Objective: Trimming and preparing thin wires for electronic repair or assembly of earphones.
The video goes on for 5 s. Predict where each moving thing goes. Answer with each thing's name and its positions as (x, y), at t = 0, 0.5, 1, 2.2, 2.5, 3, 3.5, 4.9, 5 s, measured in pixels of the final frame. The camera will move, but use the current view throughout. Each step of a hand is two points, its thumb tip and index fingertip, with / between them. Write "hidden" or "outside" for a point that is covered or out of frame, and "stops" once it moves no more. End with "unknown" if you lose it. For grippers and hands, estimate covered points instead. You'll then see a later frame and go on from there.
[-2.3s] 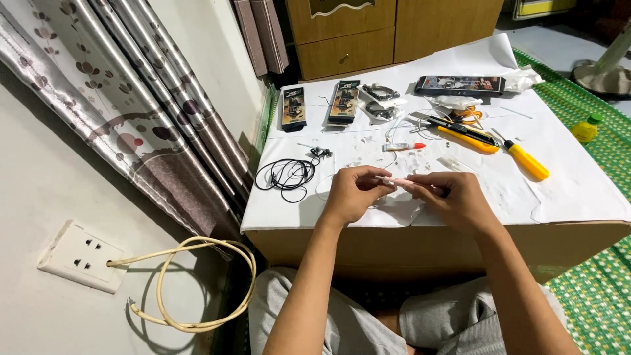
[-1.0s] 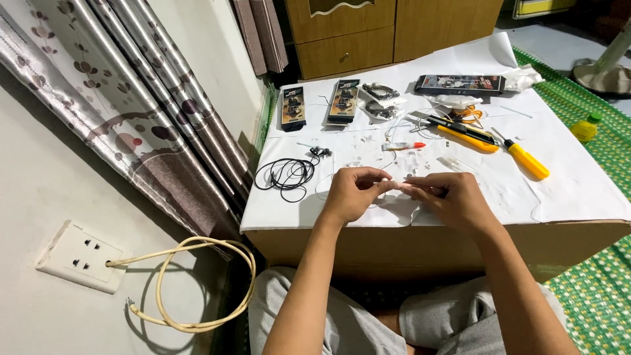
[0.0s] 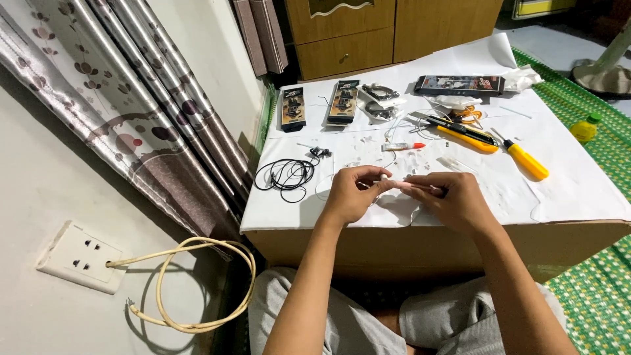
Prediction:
left hand: (394, 184)/(390, 176) (388, 176)/(386, 176) (382, 170)/(383, 167) (386, 179)/(387, 176) (396, 188)/(391, 176) stops

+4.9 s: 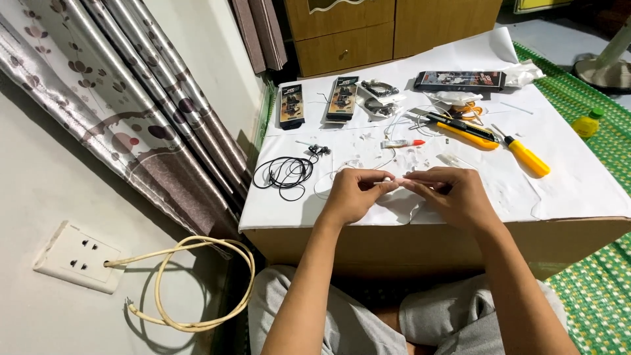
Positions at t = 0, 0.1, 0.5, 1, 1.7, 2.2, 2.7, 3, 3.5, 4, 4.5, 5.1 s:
pink pen-shaped tool: (408, 181) (408, 182) (408, 182) (408, 183) (405, 185) (406, 184) (405, 183) (405, 183) (403, 182) (375, 135) (377, 111) (385, 118)
white wired earphones: (378, 199) (378, 199) (378, 200) (378, 201) (377, 202) (377, 202) (377, 202) (377, 201) (380, 199) (361, 166) (347, 165) (348, 165)
left hand: (394, 187)/(392, 179) (393, 186)/(393, 180) (393, 187)/(392, 177) (395, 190)/(393, 178) (395, 188)/(393, 177) (394, 187)/(391, 180) (396, 185)/(394, 182) (395, 186)/(394, 183) (393, 186)/(392, 180) (365, 140)/(364, 127) (367, 116)/(367, 110) (372, 123)/(372, 115)
right hand: (413, 188)/(408, 179) (411, 188)/(407, 178) (412, 189)/(408, 179) (413, 190)/(408, 180) (412, 192)/(407, 182) (410, 191)/(406, 180) (413, 188)/(409, 180) (413, 189)/(409, 181) (404, 183)/(400, 189) (379, 136)/(389, 144) (381, 110)/(396, 127) (383, 122)/(394, 127)

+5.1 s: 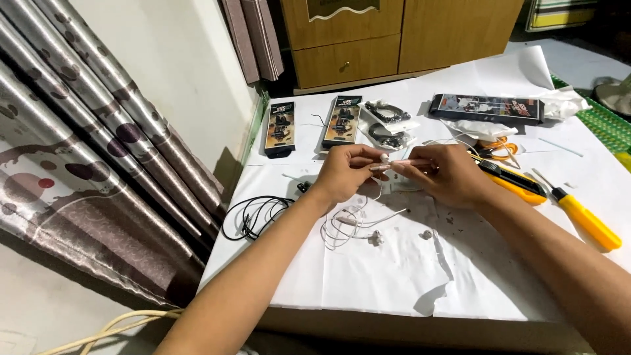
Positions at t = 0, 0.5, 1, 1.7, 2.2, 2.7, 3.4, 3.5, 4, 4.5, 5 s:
left hand: (384, 168)/(385, 156) (384, 172)/(387, 159) (382, 173)/(389, 162) (380, 174)/(389, 165) (380, 170)/(384, 162) (374, 165)/(380, 158) (383, 168)/(384, 163) (384, 168)/(384, 164) (385, 165)/(384, 158) (387, 160)/(374, 140) (391, 167)/(377, 143)
right hand: (400, 171)/(413, 176) (402, 171)/(412, 177) (402, 169)/(413, 176) (402, 163)/(415, 185) (403, 154)/(412, 186) (405, 155)/(416, 188) (405, 154)/(419, 191) (405, 155)/(419, 191) (405, 152)/(419, 192) (403, 153)/(419, 193) (402, 154)/(424, 193)

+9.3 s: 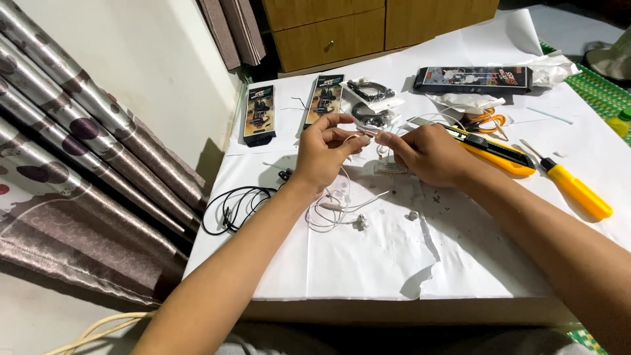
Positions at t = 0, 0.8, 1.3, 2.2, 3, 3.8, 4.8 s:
left hand: (370, 137)/(353, 121) (367, 137)/(355, 123) (370, 139)/(358, 124) (369, 139)/(356, 121) (373, 142)/(359, 118) (369, 140)/(356, 123) (378, 150)/(365, 124)

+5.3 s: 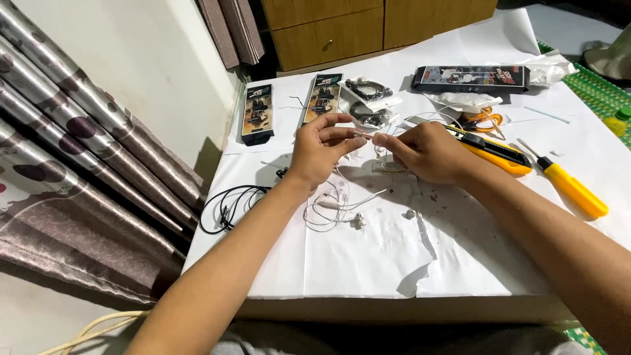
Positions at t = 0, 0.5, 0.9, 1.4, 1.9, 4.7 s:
pink pen-shaped tool: (374, 137) (372, 140) (373, 141) (373, 142) (381, 141) (396, 154)
left hand: (367, 142)/(353, 119) (372, 149)/(363, 128) (372, 147)/(366, 133) (371, 148)/(365, 134) (365, 142)/(363, 132) (367, 147)/(369, 140)
right hand: (380, 136)/(405, 173) (380, 143)/(394, 169) (382, 145)/(391, 166) (381, 146)/(387, 157) (398, 132)/(393, 141) (483, 152)/(491, 58)

